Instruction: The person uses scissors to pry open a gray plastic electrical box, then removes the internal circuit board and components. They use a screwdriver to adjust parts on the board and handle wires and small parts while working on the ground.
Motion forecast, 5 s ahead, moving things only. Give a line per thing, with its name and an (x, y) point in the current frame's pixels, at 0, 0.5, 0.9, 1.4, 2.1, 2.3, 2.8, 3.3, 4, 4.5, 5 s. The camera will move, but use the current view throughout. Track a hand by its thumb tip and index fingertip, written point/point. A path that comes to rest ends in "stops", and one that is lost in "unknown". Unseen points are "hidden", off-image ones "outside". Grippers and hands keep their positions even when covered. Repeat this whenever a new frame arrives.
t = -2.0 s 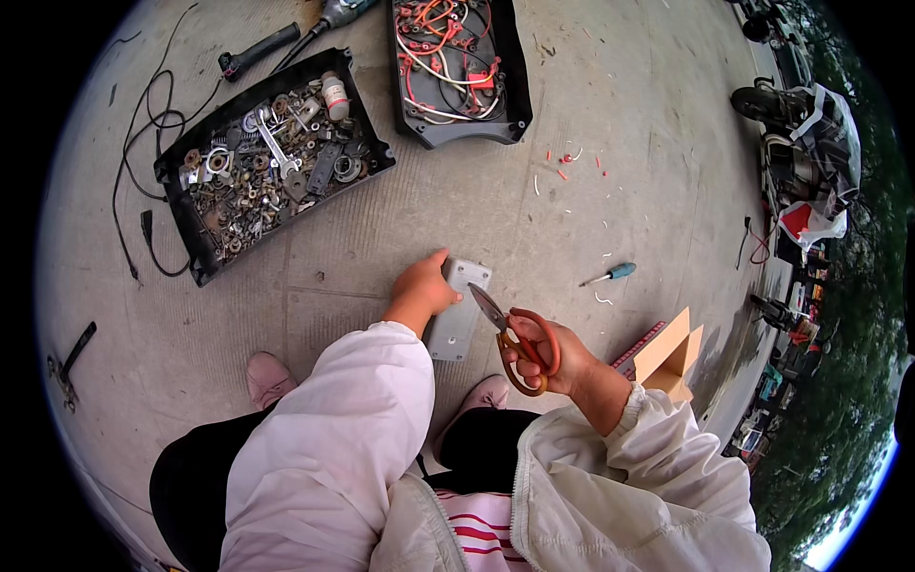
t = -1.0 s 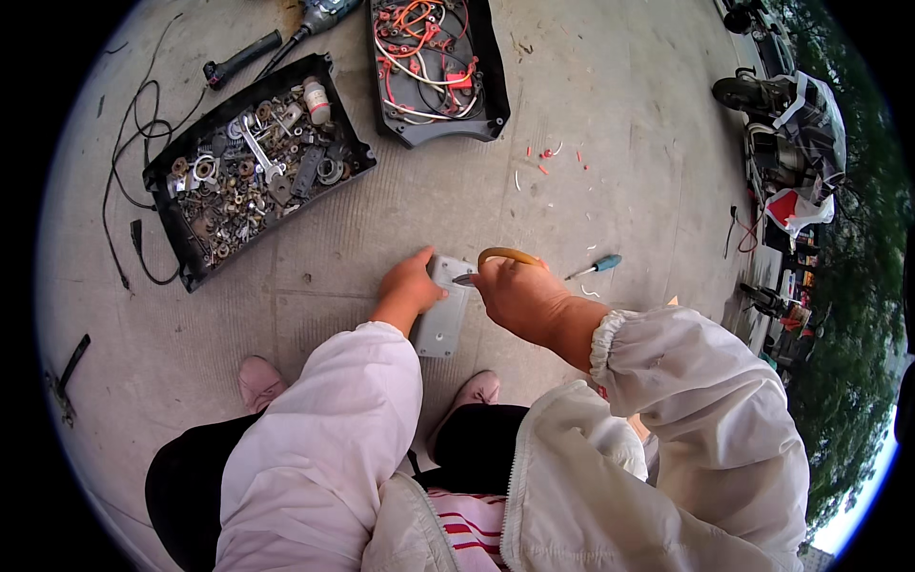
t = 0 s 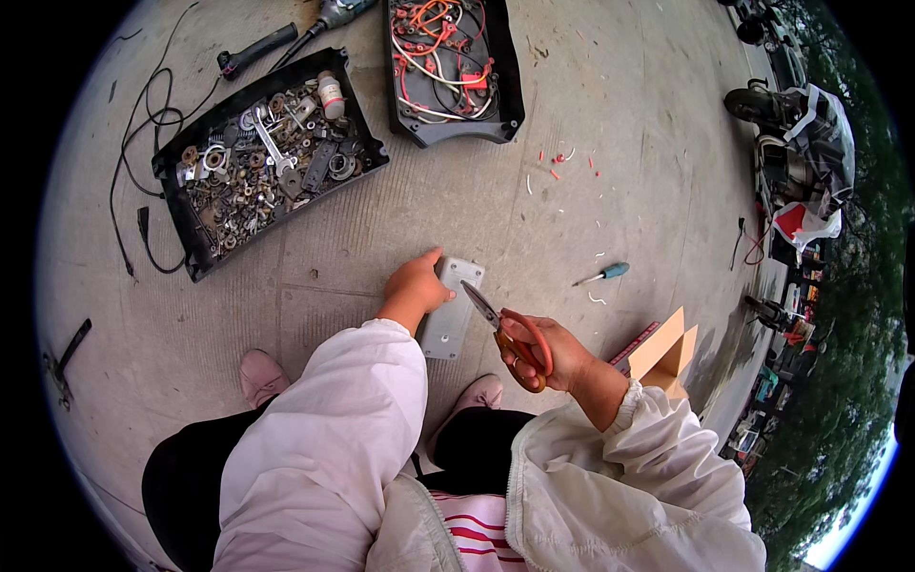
orange-handled scissors: (505, 327) (505, 327) (505, 324) (505, 324) (504, 298) (494, 300) (501, 279) (481, 281) (451, 283) (463, 301) (547, 271)
right hand: (507, 318)/(507, 343) (507, 320)/(501, 337) (506, 318)/(497, 333) (505, 319)/(494, 330) (494, 294)/(519, 315) (484, 300)/(506, 318) (534, 311)/(536, 290) (496, 317)/(486, 295) (436, 293)/(442, 269) (437, 295)/(437, 275) (500, 275)/(475, 295)

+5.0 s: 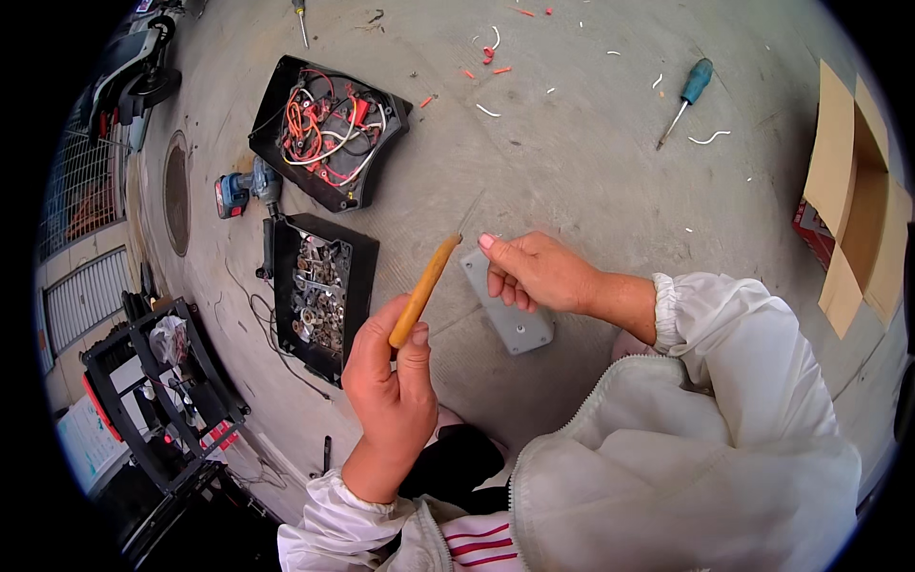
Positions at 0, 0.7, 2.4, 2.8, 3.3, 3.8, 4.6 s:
orange-handled scissors: (442, 256) (551, 215) (508, 292) (508, 294) (513, 290) (514, 252) (497, 299)
gray plastic electrical box: (508, 307) (508, 307) (426, 281) (426, 280) (424, 278) (426, 305) (409, 279)
left hand: (426, 324)/(417, 295) (473, 290)/(452, 271) (443, 277)/(409, 259) (443, 277)/(408, 260) (447, 282)/(404, 262) (440, 292)/(410, 278) (429, 279)/(394, 255)
right hand: (483, 256)/(493, 283) (556, 252)/(546, 222) (523, 312)/(509, 277) (522, 313)/(507, 276) (528, 299)/(509, 274) (535, 272)/(508, 250) (512, 311)/(489, 308)

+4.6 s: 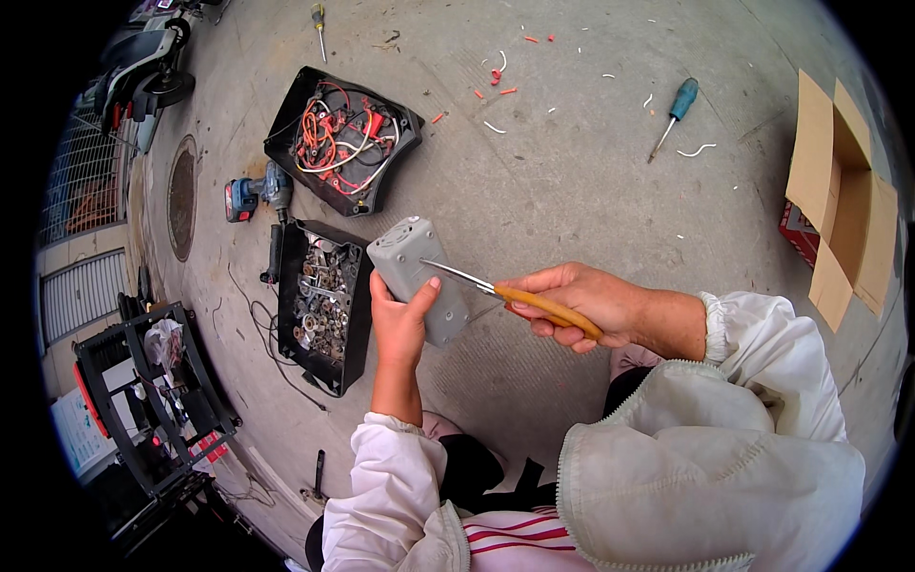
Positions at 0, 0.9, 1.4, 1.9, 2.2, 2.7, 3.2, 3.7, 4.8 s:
orange-handled scissors: (503, 292) (504, 291) (504, 292) (507, 303) (507, 297) (490, 254) (527, 290) (556, 289) (520, 292)
gray plastic electrical box: (419, 276) (418, 274) (415, 272) (406, 268) (417, 273) (427, 309) (447, 299) (511, 296) (511, 293)
left hand: (436, 279)/(403, 258) (435, 278)/(401, 257) (433, 279)/(397, 256) (430, 280)/(389, 255) (438, 285)/(398, 257) (432, 296)/(412, 283) (445, 280)/(433, 267) (512, 279)/(490, 274) (515, 276)/(489, 273)
right hand: (519, 302)/(495, 302) (518, 300)/(497, 305) (514, 298)/(511, 314) (516, 294)/(525, 326) (516, 310)/(498, 290) (522, 281)/(495, 257) (536, 314)/(521, 272) (570, 302)/(552, 279) (513, 296)/(519, 282)

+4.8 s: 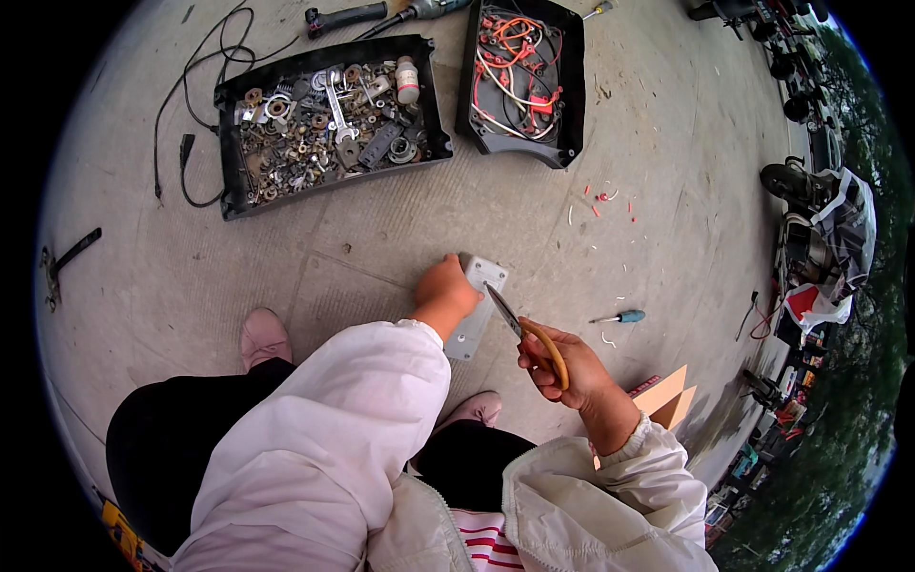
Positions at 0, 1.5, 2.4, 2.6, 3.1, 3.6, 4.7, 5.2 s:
orange-handled scissors: (525, 332) (545, 291) (521, 330) stops
right hand: (531, 334)/(517, 321) (547, 324)/(533, 293) (527, 331)/(512, 320) stops

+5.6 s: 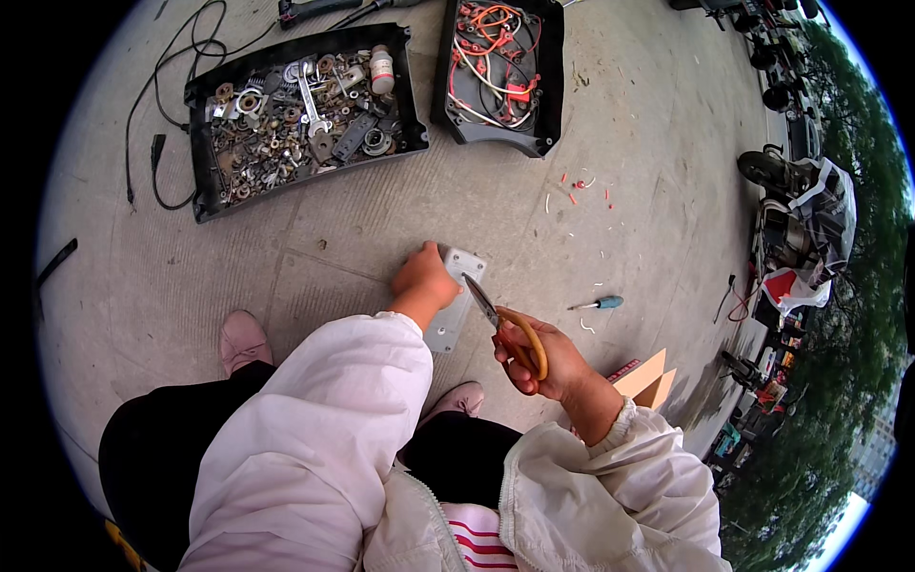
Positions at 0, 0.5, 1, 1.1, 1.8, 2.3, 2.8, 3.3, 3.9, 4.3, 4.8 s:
orange-handled scissors: (503, 322) (497, 295) (513, 309) (507, 325) (490, 362) (484, 372) (485, 371) (479, 370) (480, 309) (527, 323) (545, 339)
gray plastic electrical box: (453, 303) (451, 302) (454, 303) (456, 302) (453, 300) (453, 301) (454, 302) (447, 297) (437, 296) (419, 277) (480, 311)
left hand: (456, 289)/(430, 258) (453, 289)/(427, 257) (455, 289)/(429, 256) (458, 290)/(432, 257) (455, 289)/(429, 255) (456, 289)/(430, 255) (456, 288)/(430, 255) (448, 288)/(422, 253) (448, 288)/(420, 252) (429, 275)/(401, 249) (491, 309)/(467, 274)
right hand: (509, 323)/(492, 312) (515, 325)/(500, 293) (521, 324)/(509, 295) (516, 333)/(506, 311) (496, 367)/(482, 351) (490, 377)/(476, 364) (492, 376)/(477, 363) (482, 379)/(469, 363) (471, 342)/(470, 326) (515, 334)/(517, 318) (518, 274)/(513, 281)

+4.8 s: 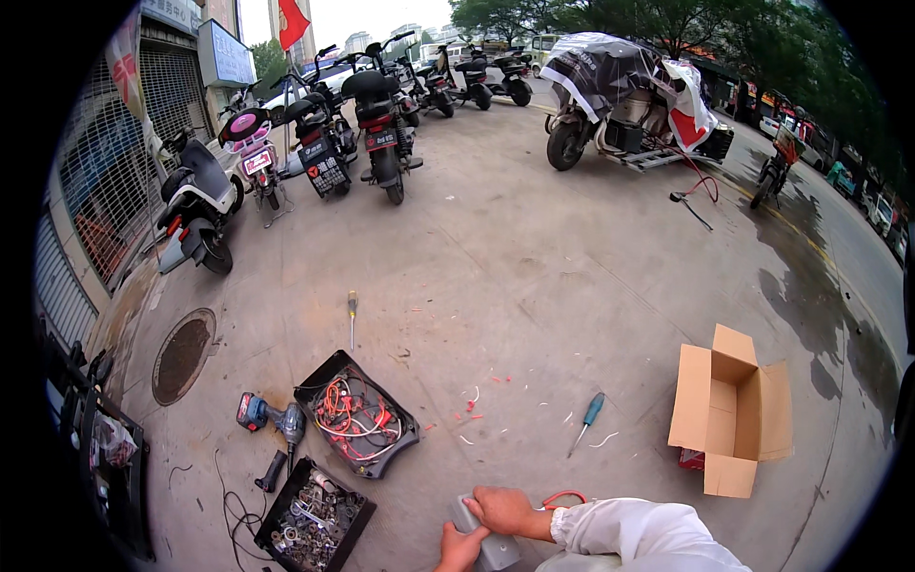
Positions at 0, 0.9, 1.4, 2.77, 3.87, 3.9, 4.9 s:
orange-handled scissors: (558, 500) (558, 500) (558, 500) (539, 511) (487, 528) stops
gray plastic electrical box: (485, 535) (470, 534) (443, 500) (440, 540) (436, 530) (436, 530) (443, 549)
left hand: (490, 528)/(465, 523) (484, 531)/(445, 521) (454, 520)/(422, 499) (433, 530)/(428, 525) (438, 526)/(417, 512) (438, 526)/(417, 512) (410, 509)/(437, 497)
right hand: (466, 503)/(482, 504) (464, 497)/(470, 494) (464, 489)/(460, 497) (554, 518)/(550, 505) (498, 532)/(498, 543) (498, 531)/(498, 543) (515, 526)/(479, 552)

